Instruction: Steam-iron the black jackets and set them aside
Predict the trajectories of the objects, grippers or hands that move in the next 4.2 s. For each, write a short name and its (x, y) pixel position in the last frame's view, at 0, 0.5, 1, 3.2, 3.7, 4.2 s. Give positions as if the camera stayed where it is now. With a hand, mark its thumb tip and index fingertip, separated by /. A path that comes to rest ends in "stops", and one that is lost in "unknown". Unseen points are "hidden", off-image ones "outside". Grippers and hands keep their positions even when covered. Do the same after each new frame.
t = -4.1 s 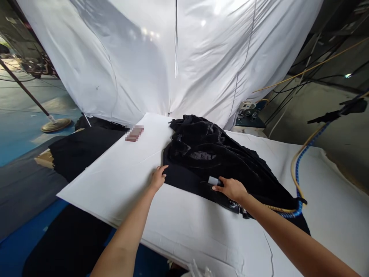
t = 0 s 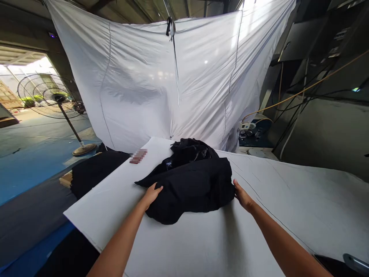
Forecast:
black jacket: (190, 183) (234, 192) (224, 205) (203, 210) (208, 204) (209, 195)
left hand: (163, 186)/(163, 183) (206, 201)/(206, 198) (161, 221)/(166, 205) (180, 201)/(180, 191) (181, 190)/(179, 183) (185, 185)/(181, 182)

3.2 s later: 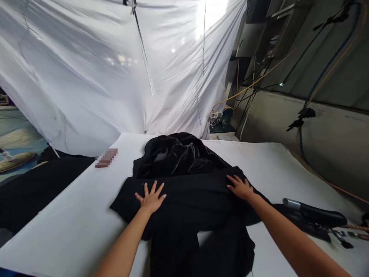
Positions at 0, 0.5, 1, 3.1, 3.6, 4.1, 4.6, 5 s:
black jacket: (187, 196) (190, 189) (191, 181) (193, 176) (191, 178) (188, 182) (182, 173) (187, 182)
left hand: (164, 194)/(163, 184) (164, 184)/(160, 177) (167, 178)/(163, 176) (161, 142)/(157, 135) (164, 171)/(166, 163) (140, 167)/(132, 165) (132, 170)/(133, 165) (135, 181)/(133, 183)
right hand: (229, 185)/(228, 177) (225, 161)/(228, 160) (234, 159)/(235, 158) (220, 146)/(223, 142) (221, 154)/(217, 150) (199, 158)/(198, 159) (158, 160)/(162, 150) (189, 176)/(192, 166)

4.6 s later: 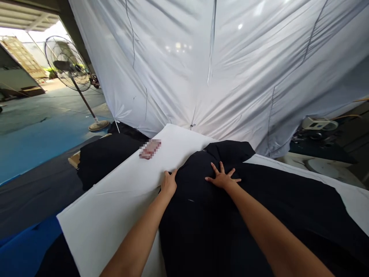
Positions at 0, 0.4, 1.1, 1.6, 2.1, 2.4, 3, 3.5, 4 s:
black jacket: (242, 215) (253, 240) (254, 241) (239, 252) (235, 242) (236, 239) (237, 237) (241, 248) (238, 243)
left hand: (172, 178)/(174, 170) (175, 198)/(171, 197) (169, 202)/(171, 196) (200, 214)/(203, 206) (220, 219)/(220, 210) (220, 212)/(221, 206) (247, 238)/(239, 214) outside/(245, 241) (247, 244)/(242, 224)
right hand: (206, 175)/(212, 162) (257, 228)/(262, 210) (251, 242)/(260, 223) (345, 269)/(344, 256) outside outside (334, 265)/(331, 243) outside outside

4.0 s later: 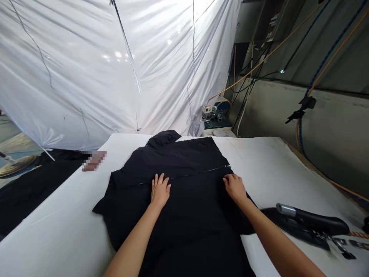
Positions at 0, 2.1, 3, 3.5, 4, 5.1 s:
black jacket: (182, 196) (183, 197) (183, 197) (183, 197) (183, 184) (172, 182)
steam iron with hose: (306, 227) hidden (215, 166) (198, 163) (151, 153) (134, 150)
left hand: (169, 186)/(168, 178) (161, 186)/(161, 177) (132, 186)/(130, 177) (122, 174)/(123, 167) (117, 173)/(117, 175) (111, 177)/(113, 177)

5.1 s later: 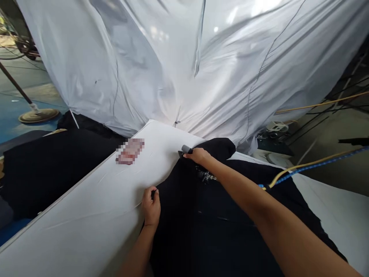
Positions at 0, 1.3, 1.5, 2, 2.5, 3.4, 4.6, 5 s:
black jacket: (225, 219) (244, 251) (244, 251) (244, 251) (244, 251) (243, 266) outside outside
steam iron with hose: (195, 165) (302, 234) (327, 229) (306, 228) (267, 232) (237, 253) (290, 245) (303, 258)
left hand: (156, 191)/(156, 190) (187, 210)/(184, 192) (186, 209)/(183, 191) (193, 226)/(185, 202) (172, 235)/(161, 215) (147, 227)/(146, 217) outside/(202, 233) outside/(208, 232)
right hand: (183, 157)/(193, 158) (283, 208)/(292, 214) (303, 206)/(315, 216) (290, 221)/(294, 217) (266, 242)/(259, 226) (228, 265)/(226, 243) (290, 262)/(278, 237) (292, 261)/(288, 242)

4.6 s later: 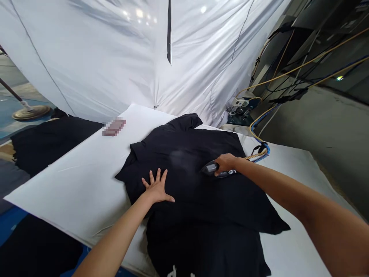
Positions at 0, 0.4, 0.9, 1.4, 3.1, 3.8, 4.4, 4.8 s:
black jacket: (196, 189) (196, 189) (196, 189) (196, 189) (192, 200) (212, 194) stops
steam iron with hose: (219, 169) (222, 173) (241, 186) (282, 221) (225, 221) (238, 187) (185, 196) outside
left hand: (173, 202)/(165, 171) (180, 190)/(170, 170) (184, 192)/(174, 173) (182, 190)/(176, 177) (142, 181)/(139, 179) (156, 167)/(155, 158) (127, 175)/(129, 167) (165, 188)/(177, 177)
right hand: (215, 176)/(216, 168) (214, 173)/(219, 168) (229, 179)/(236, 176) (266, 201)/(274, 206) (210, 209)/(220, 205) (224, 168)/(232, 169) (170, 192)/(183, 182) outside/(239, 269)

